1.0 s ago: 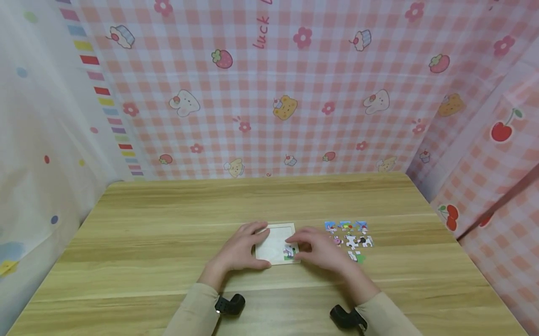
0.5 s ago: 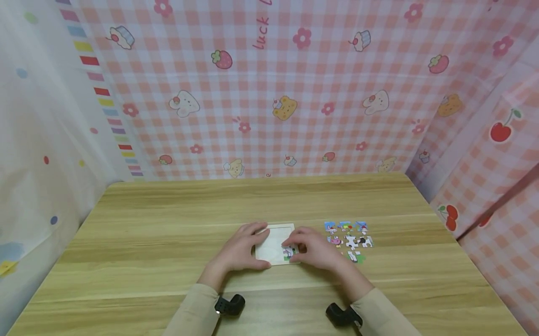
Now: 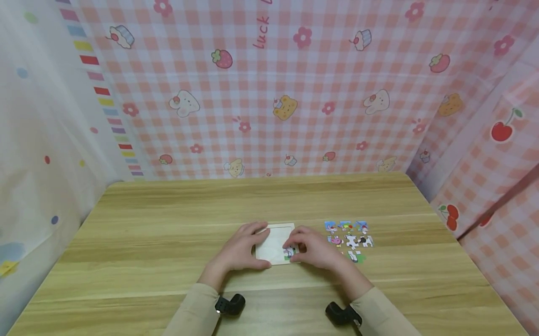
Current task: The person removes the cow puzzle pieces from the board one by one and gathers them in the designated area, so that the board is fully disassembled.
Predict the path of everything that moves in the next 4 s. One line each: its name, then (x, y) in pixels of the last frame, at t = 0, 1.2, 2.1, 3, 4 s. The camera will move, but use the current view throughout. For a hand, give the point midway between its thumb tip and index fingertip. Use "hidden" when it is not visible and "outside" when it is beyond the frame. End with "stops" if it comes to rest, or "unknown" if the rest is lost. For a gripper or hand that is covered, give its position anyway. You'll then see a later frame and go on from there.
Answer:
white and green cow puzzle piece: (291, 253) (290, 253) (303, 248) (355, 246) (374, 253)
right hand: (284, 250) (286, 247) (299, 242) (350, 239) (365, 246)

